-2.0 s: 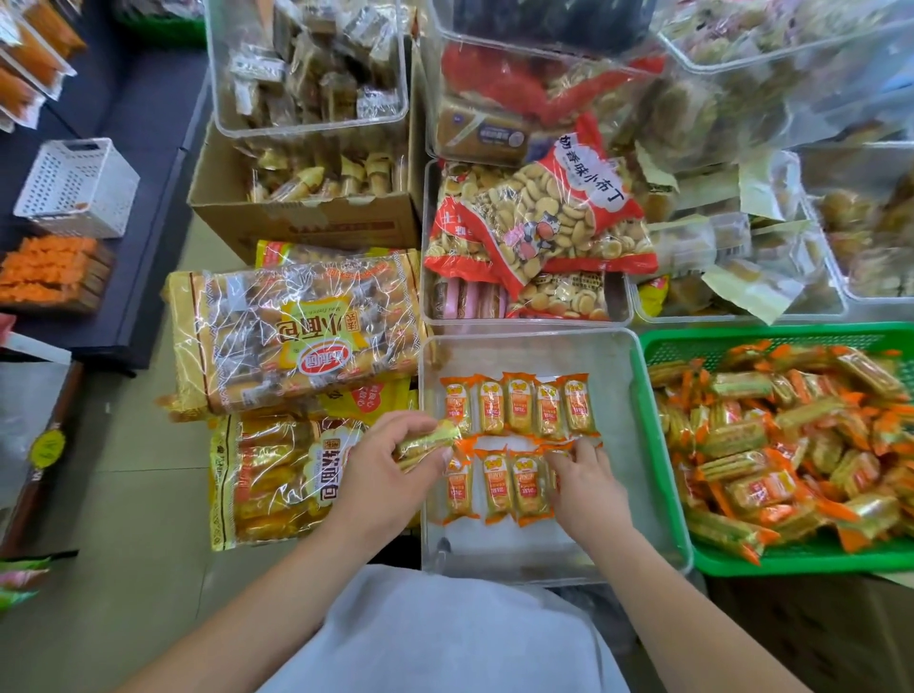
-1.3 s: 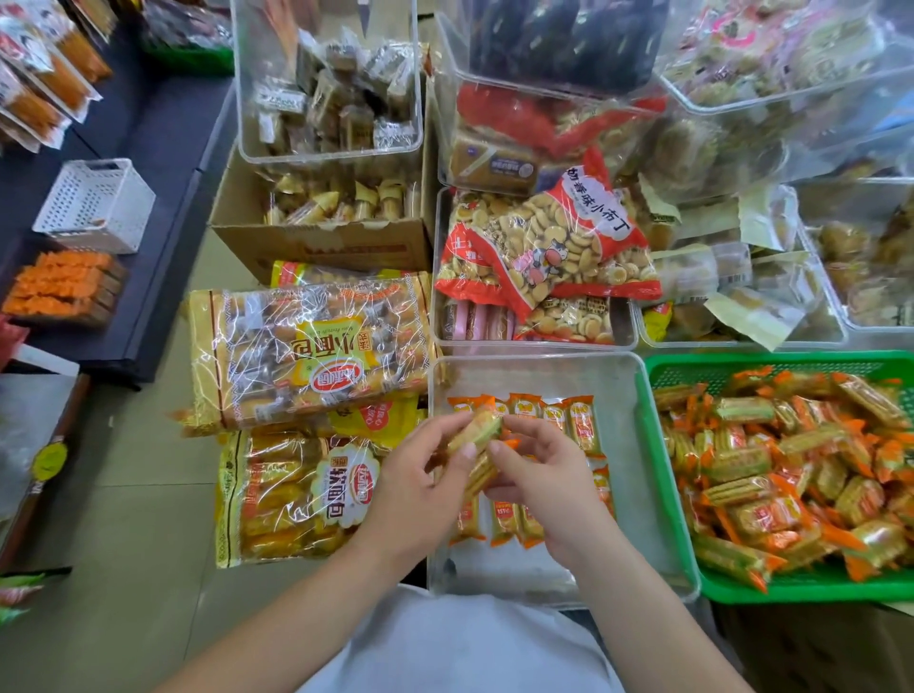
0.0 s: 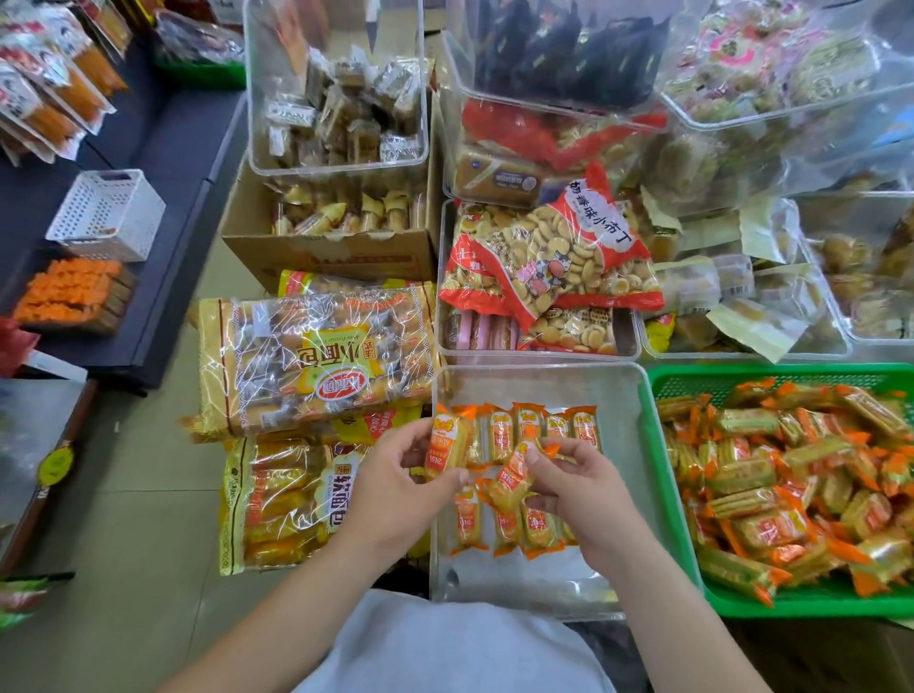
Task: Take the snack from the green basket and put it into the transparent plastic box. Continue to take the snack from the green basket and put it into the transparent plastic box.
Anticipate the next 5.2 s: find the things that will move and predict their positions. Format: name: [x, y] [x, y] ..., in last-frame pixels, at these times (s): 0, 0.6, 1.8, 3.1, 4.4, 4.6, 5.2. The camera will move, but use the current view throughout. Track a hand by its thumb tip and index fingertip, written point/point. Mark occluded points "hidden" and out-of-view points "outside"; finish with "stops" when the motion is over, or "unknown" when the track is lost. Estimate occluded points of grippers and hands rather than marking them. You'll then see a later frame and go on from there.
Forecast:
orange-wrapped snack packet: [511, 477] [493, 431] [510, 436] [481, 435] stops
orange-wrapped snack packet: [447, 443] [418, 423] [464, 432] [469, 438] stops
orange-wrapped snack packet: hidden hidden hidden hidden [871, 456] [836, 453] [864, 445]
orange-wrapped snack packets: hidden hidden hidden hidden [753, 447] [754, 437] [796, 426]
left hand: [469, 471]/[446, 418] [424, 436]/[406, 403] [474, 438]/[465, 403] [617, 468]/[619, 444] [776, 492]/[744, 409] [787, 482]/[740, 403] [849, 474]/[789, 386]
right hand: [526, 454]/[536, 443] [465, 416]/[486, 403] [516, 427]/[529, 419] [667, 468]/[669, 449] [840, 471]/[873, 443] [825, 471]/[842, 443] [853, 441]/[848, 437]

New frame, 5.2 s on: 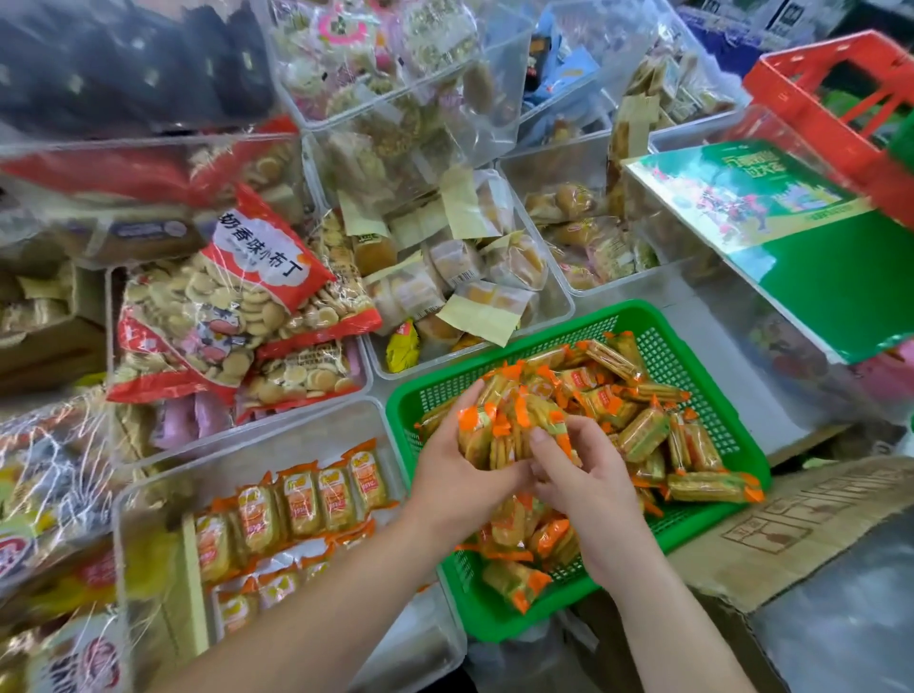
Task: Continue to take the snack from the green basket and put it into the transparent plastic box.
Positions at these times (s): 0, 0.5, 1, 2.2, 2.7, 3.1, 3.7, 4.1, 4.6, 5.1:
orange-wrapped snack packet: [551, 429] [345, 501] [149, 585] [267, 521] [288, 501] [295, 500] [283, 503] [274, 505] stops
orange-wrapped snack packet: hidden [290, 474] [83, 574] [22, 610] [78, 553] [125, 526] [196, 530] [272, 492] [259, 563] [335, 492]
orange-wrapped snack packets: [493, 430] [288, 532] [96, 623] [11, 671] [68, 607] [113, 581] [169, 597] [134, 602] [160, 617] [173, 600]
left hand: [543, 466]/[489, 384] [347, 547]/[277, 468] [141, 654]/[73, 561] [74, 678]/[5, 594] [123, 616]/[53, 539] [166, 587]/[102, 515] [211, 619]/[157, 516] [182, 614]/[121, 540] [213, 623]/[148, 576] [214, 610]/[166, 548]
right hand: [537, 432]/[537, 425] [335, 501]/[319, 521] [172, 614]/[168, 577] [269, 544]/[271, 506] [285, 495]/[307, 469] [297, 487]/[311, 467] [175, 545]/[201, 522] [280, 484]/[269, 455] [243, 554]/[258, 514] [322, 504]/[351, 480]

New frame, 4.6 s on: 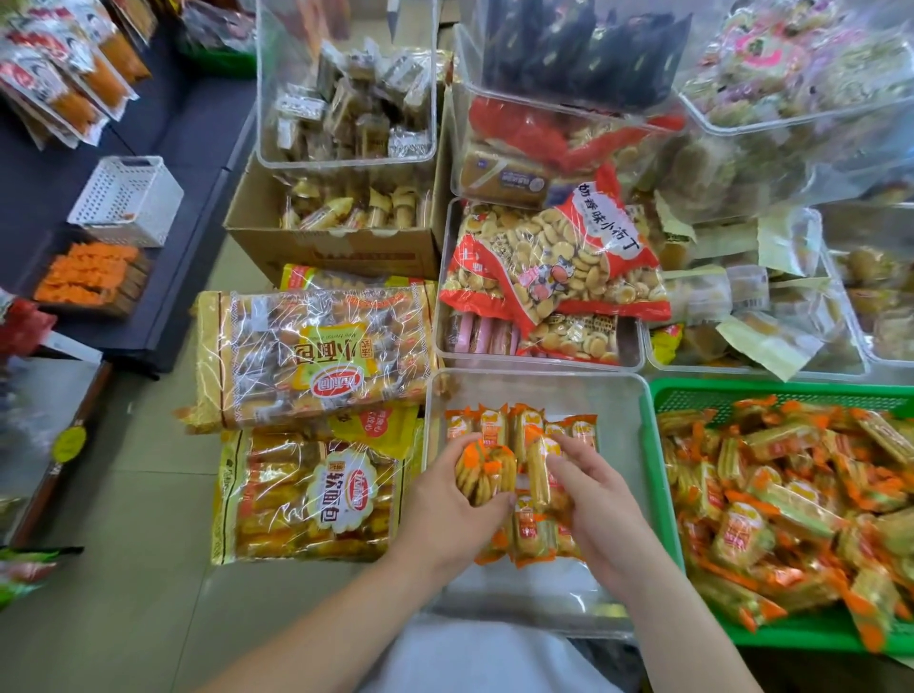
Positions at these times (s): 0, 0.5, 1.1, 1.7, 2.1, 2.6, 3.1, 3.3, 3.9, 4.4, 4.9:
orange-wrapped snack packet: [544, 470] [581, 444] [556, 442] stops
orange-wrapped snack packet: hidden hidden hidden [551, 458] [580, 489] [585, 491] [594, 489] [612, 497] [614, 475] [590, 445] [590, 442]
orange-wrapped snack packets: [486, 473] [481, 466] [490, 451] [533, 468] [527, 483] [543, 496] [542, 505] [527, 509] [536, 502] [517, 478] [506, 477]
left hand: [515, 497]/[490, 439] [513, 488]/[480, 426] [525, 469]/[489, 417] [557, 485]/[531, 424] [560, 516]/[508, 432] [584, 522]/[518, 435] [566, 518]/[551, 451] [554, 522]/[529, 452] [561, 516]/[542, 449] [543, 485]/[514, 426] [533, 488]/[505, 426]
right hand: [543, 457]/[548, 432] [576, 449]/[595, 440] [562, 442]/[572, 429] [548, 472]/[542, 456] [581, 492]/[583, 469] [604, 504]/[591, 479] [604, 519]/[605, 476] [618, 519]/[636, 470] [613, 462]/[624, 431] [601, 425]/[582, 412] [589, 456]/[596, 428]

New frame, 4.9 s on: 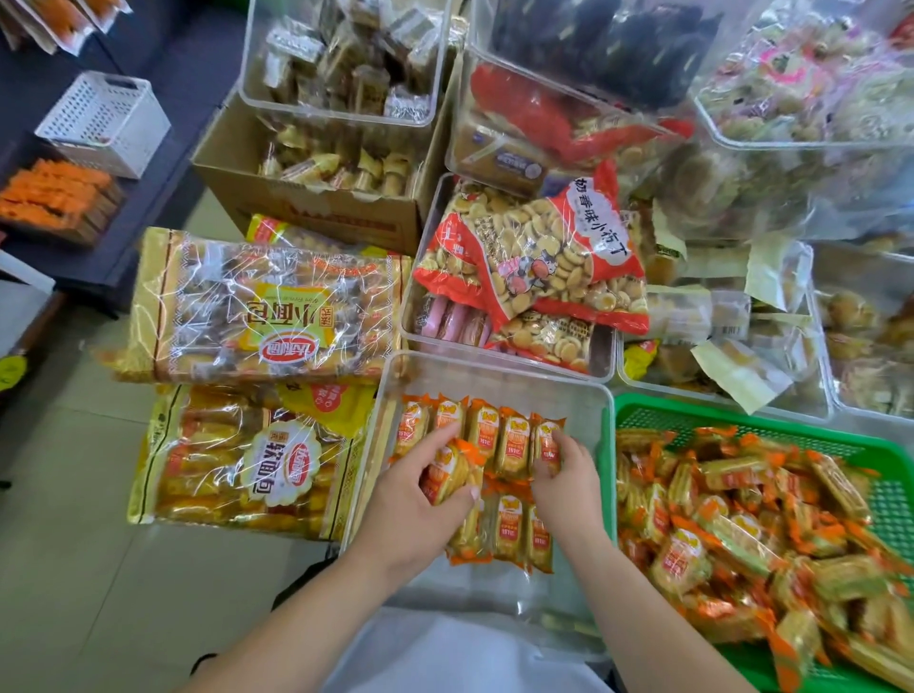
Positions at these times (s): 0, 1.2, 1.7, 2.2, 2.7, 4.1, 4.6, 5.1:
orange-wrapped snack packet: hidden [419, 508] [401, 491] [398, 500] stops
orange-wrapped snack packets: [450, 473] [335, 485] [309, 471] [342, 466] [444, 519] [443, 502] stops
left hand: [475, 488]/[457, 420] [338, 472]/[350, 418] [317, 472]/[322, 401] [347, 478]/[347, 394] [377, 479]/[388, 430] [589, 536]/[591, 505] [763, 523]/[771, 436] [738, 498]/[759, 446]
right hand: [542, 462]/[555, 434] [421, 502]/[437, 463] [386, 479]/[424, 456] [433, 474]/[434, 467] [446, 508]/[473, 499] [657, 538]/[661, 517] [855, 524]/[906, 511] [812, 500]/[840, 490]

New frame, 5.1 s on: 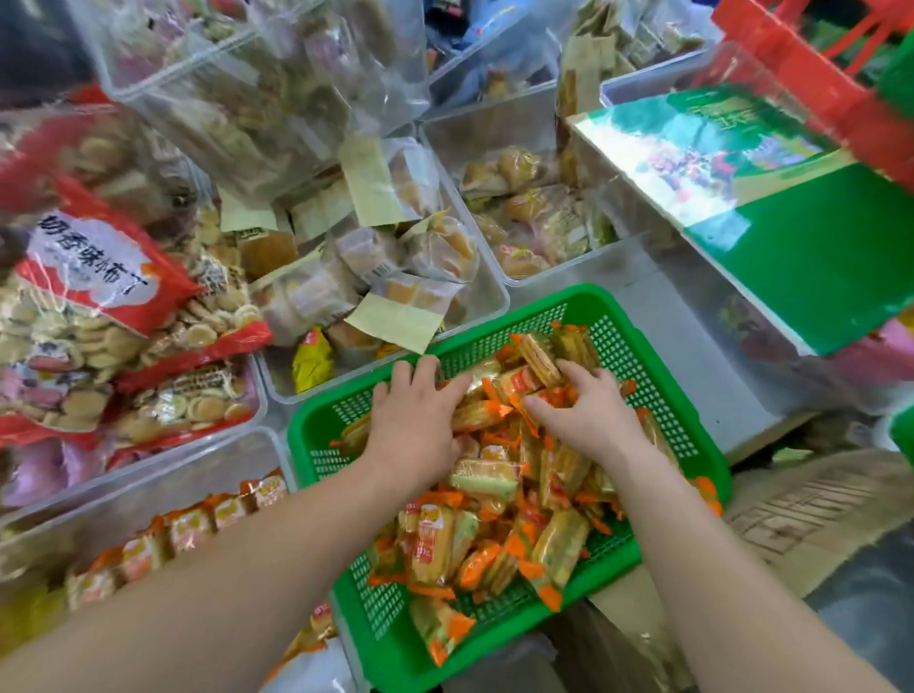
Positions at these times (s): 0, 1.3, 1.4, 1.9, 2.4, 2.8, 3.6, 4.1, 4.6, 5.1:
orange-wrapped snack packet: hidden hidden hidden [522, 493] [521, 494] [477, 484] outside outside [223, 671] [223, 650]
orange-wrapped snack packet: hidden hidden hidden hidden hidden [441, 497] outside outside outside outside
orange-wrapped snack packets: hidden hidden hidden [482, 534] [475, 519] [412, 511] outside outside outside outside
left hand: [471, 434]/[467, 369] [442, 668]/[458, 504] [447, 639]/[456, 497] [524, 593]/[465, 464] [499, 563]/[474, 445] [470, 534]/[435, 434] outside outside outside outside
right hand: [526, 394]/[560, 358] [529, 579]/[516, 460] [520, 563]/[513, 458] [508, 513]/[525, 455] [501, 503]/[516, 463] [474, 498]/[471, 479] outside/[129, 652] outside/[127, 686] [194, 675]/[214, 607] [221, 645]/[229, 603]

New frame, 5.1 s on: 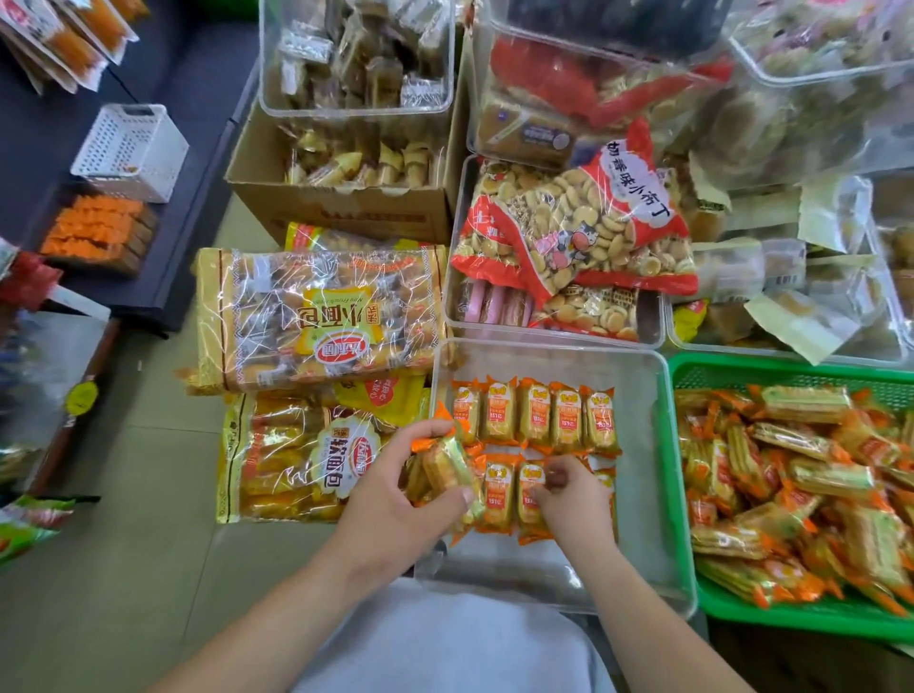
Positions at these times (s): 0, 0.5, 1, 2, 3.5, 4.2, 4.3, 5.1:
orange-wrapped snack packet: [454, 474] [484, 465] [589, 497] [592, 490] hidden [574, 493] stops
orange-wrapped snack packet: hidden hidden [502, 452] [487, 447] [587, 480] [628, 489] [629, 489] [607, 488]
orange-wrapped snack packets: [426, 479] [457, 480] [516, 489] [497, 480] [527, 465] [520, 471] [515, 467] [515, 456]
left hand: [472, 490]/[454, 423] [512, 505]/[498, 429] [522, 509]/[517, 404] [503, 499]/[490, 410] [531, 485]/[535, 451] [531, 490]/[513, 425] [528, 485]/[510, 421] [521, 473]/[511, 412]
right hand: [537, 490]/[546, 465] [494, 476]/[502, 449] [576, 483]/[594, 468] [592, 490]/[613, 477] [588, 500]/[601, 467] [626, 502]/[642, 481] [630, 499]/[642, 469] [614, 501]/[614, 492]

